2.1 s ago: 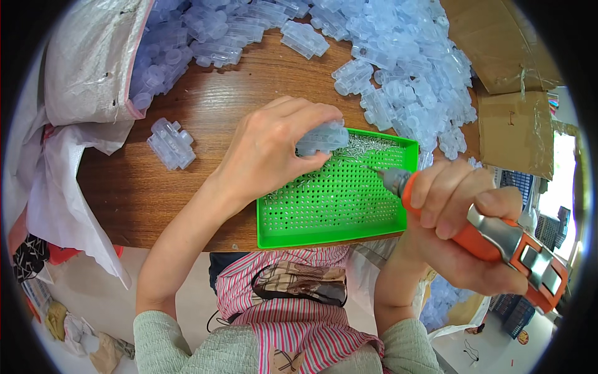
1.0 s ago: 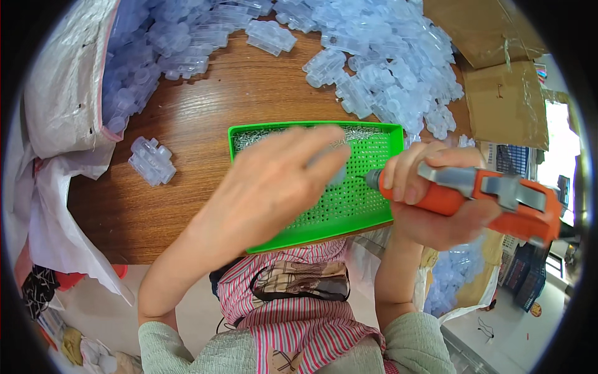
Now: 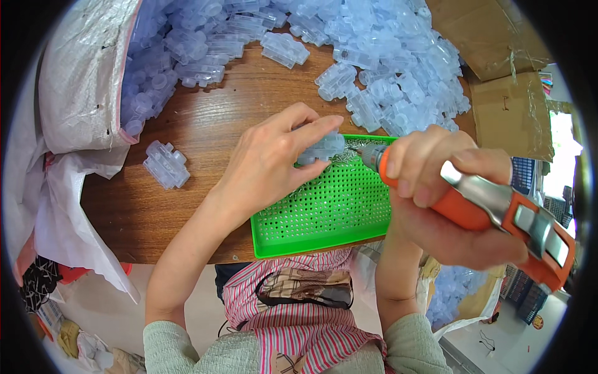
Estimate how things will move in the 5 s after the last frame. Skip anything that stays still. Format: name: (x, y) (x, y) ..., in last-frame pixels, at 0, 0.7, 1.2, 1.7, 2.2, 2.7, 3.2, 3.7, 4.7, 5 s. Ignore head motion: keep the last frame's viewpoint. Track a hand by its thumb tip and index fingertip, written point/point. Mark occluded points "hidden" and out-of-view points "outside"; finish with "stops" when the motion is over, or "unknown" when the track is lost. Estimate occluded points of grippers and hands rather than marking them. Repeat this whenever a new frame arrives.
orange electric screwdriver: (481, 206) (452, 181) (434, 219) (437, 226) (439, 220) (379, 247) (458, 232) (439, 232) (379, 245) (345, 264)
translucent blue plastic part: (321, 148) (322, 146) (323, 146) (322, 146) (324, 144) (320, 142) (336, 155) (335, 153) (326, 150) (317, 157)
left hand: (317, 163)/(339, 119) (320, 158)/(337, 121) (317, 159)/(343, 118) (316, 160)/(341, 120) (322, 161)/(334, 110) (320, 160)/(329, 114) (331, 171)/(342, 138) (333, 173)/(341, 133) (329, 171)/(337, 95) (329, 168)/(335, 110)
right hand: (507, 286)/(472, 153) (508, 264)/(450, 155) (466, 256)/(407, 188) (446, 254)/(412, 184) (491, 290)/(424, 157) (430, 306)/(361, 153) (490, 285)/(431, 197) (455, 260)/(410, 199) (466, 321)/(387, 138) (372, 267)/(319, 130)

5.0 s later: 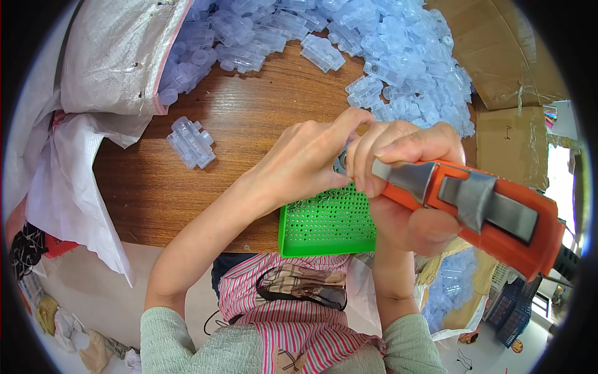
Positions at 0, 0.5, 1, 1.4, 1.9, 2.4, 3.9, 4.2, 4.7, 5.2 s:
orange electric screwdriver: (462, 201) (537, 150) (509, 28) stops
translucent blue plastic part: (343, 159) (327, 138) (259, 118) (210, 108) (217, 108) (203, 116) (208, 140) (394, 147) hidden hidden
translucent blue plastic part: (191, 143) (191, 143) (191, 143) (191, 143) (199, 140) (208, 138) (197, 212) (355, 231) hidden hidden
left hand: (351, 171)/(367, 120) (320, 160)/(336, 114) (282, 117)/(297, 62) (204, 103)/(212, 78) (231, 118)/(219, 78) (216, 137)/(212, 115) (175, 146)/(199, 119) (388, 155)/(385, 145) (456, 295)/(473, 282) (298, 206)/(305, 177)
right hand: (432, 234)/(375, 133) (518, 147)/(460, 88) (372, 126)/(373, 122) (362, 114)/(363, 114) (368, 117)/(366, 116) (358, 111)/(356, 108) (373, 164)/(374, 164) (409, 215)/(413, 212) outside outside

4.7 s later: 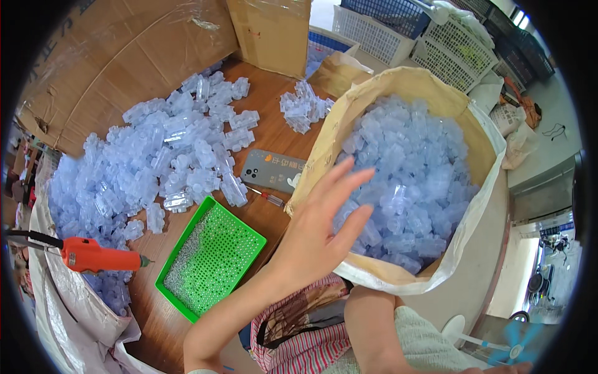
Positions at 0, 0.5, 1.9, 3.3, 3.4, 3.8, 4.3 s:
orange electric screwdriver: (101, 257) (101, 257) (101, 257) (101, 257) (70, 223) (89, 250) (116, 253)
green perforated screw tray: (211, 259) (211, 259) (212, 298) (206, 248) stops
translucent blue plastic part: (133, 230) (133, 230) (133, 230) (139, 224) (131, 229) (168, 290) (164, 291)
left hand: (359, 213)/(362, 170) (179, 305)/(165, 294) (191, 337)/(169, 321) (144, 231)/(132, 216) (140, 237)/(126, 224) (173, 301)/(170, 285) (178, 296)/(150, 285)
right hand: outside outside (212, 240)/(212, 213) (100, 198)/(99, 149) (92, 205)/(89, 173) (99, 221)/(108, 210) (115, 247)/(130, 236)

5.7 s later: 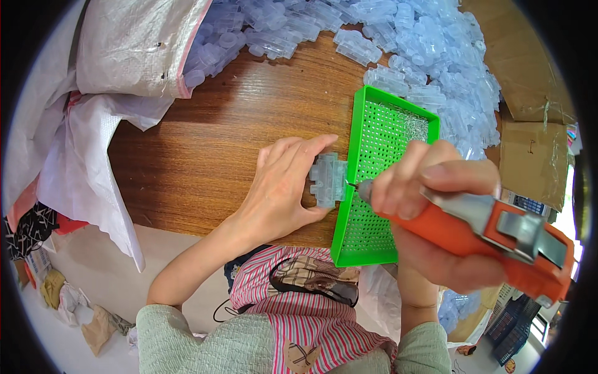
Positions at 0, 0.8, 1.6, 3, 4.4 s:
orange electric screwdriver: (472, 229) (458, 212) (475, 166) (446, 241) (471, 175)
left hand: (319, 202)/(332, 138) (327, 198)/(332, 144) (320, 200)/(331, 138) (328, 201)/(336, 141) (311, 196)/(324, 176)
right hand: (507, 298)/(457, 160) (428, 258)/(374, 160) (491, 170)/(430, 113) (443, 329)/(379, 208) (488, 191)/(425, 127)

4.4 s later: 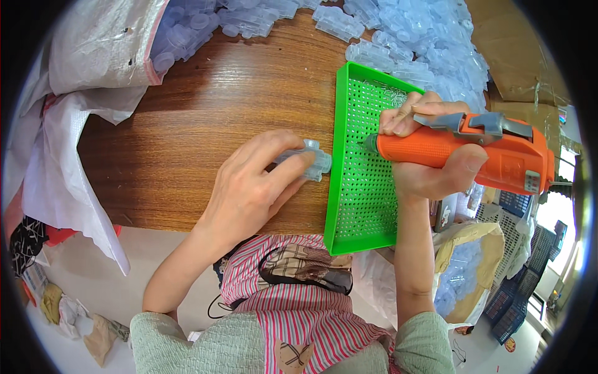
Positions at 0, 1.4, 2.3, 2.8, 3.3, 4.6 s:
orange electric screwdriver: (464, 150) (481, 165) (467, 181) (454, 159) (481, 169) (473, 136)
translucent blue plastic part: (306, 161) (311, 164) (313, 151) (313, 151) (273, 148) (224, 144)
left hand: (295, 179)/(306, 157) (274, 164)/(309, 137) (309, 153)/(293, 168) (311, 153)/(297, 168) (271, 146)/(253, 163) (305, 154)/(291, 145)
right hand: (488, 163)/(414, 98) (513, 195)/(441, 104) (510, 271)/(444, 129) (472, 217)/(380, 114) (504, 217)/(416, 93) (471, 132)/(419, 92)

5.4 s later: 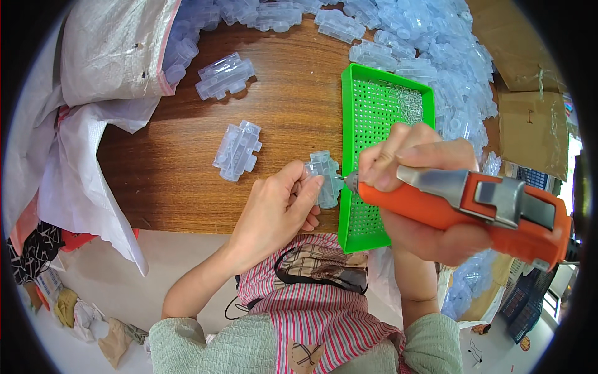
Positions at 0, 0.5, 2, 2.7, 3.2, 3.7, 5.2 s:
orange electric screwdriver: (464, 206) (451, 221) (455, 185) (489, 159) (465, 164) (472, 182) (464, 167)
translucent blue plastic part: (323, 179) (322, 178) (323, 181) (329, 166) (316, 157) (319, 151) (328, 167)
left hand: (320, 181)/(308, 197) (317, 178)/(303, 193) (321, 174)/(300, 182) (314, 165)/(319, 150) (318, 174)/(290, 140) (316, 157)/(298, 131) (318, 193)/(316, 147)
right hand: (495, 278)/(429, 154) (444, 269)/(383, 153) (492, 237)/(383, 109) (520, 183)/(444, 107) (484, 174)/(414, 120) (507, 263)/(444, 126) (473, 186)/(406, 124)

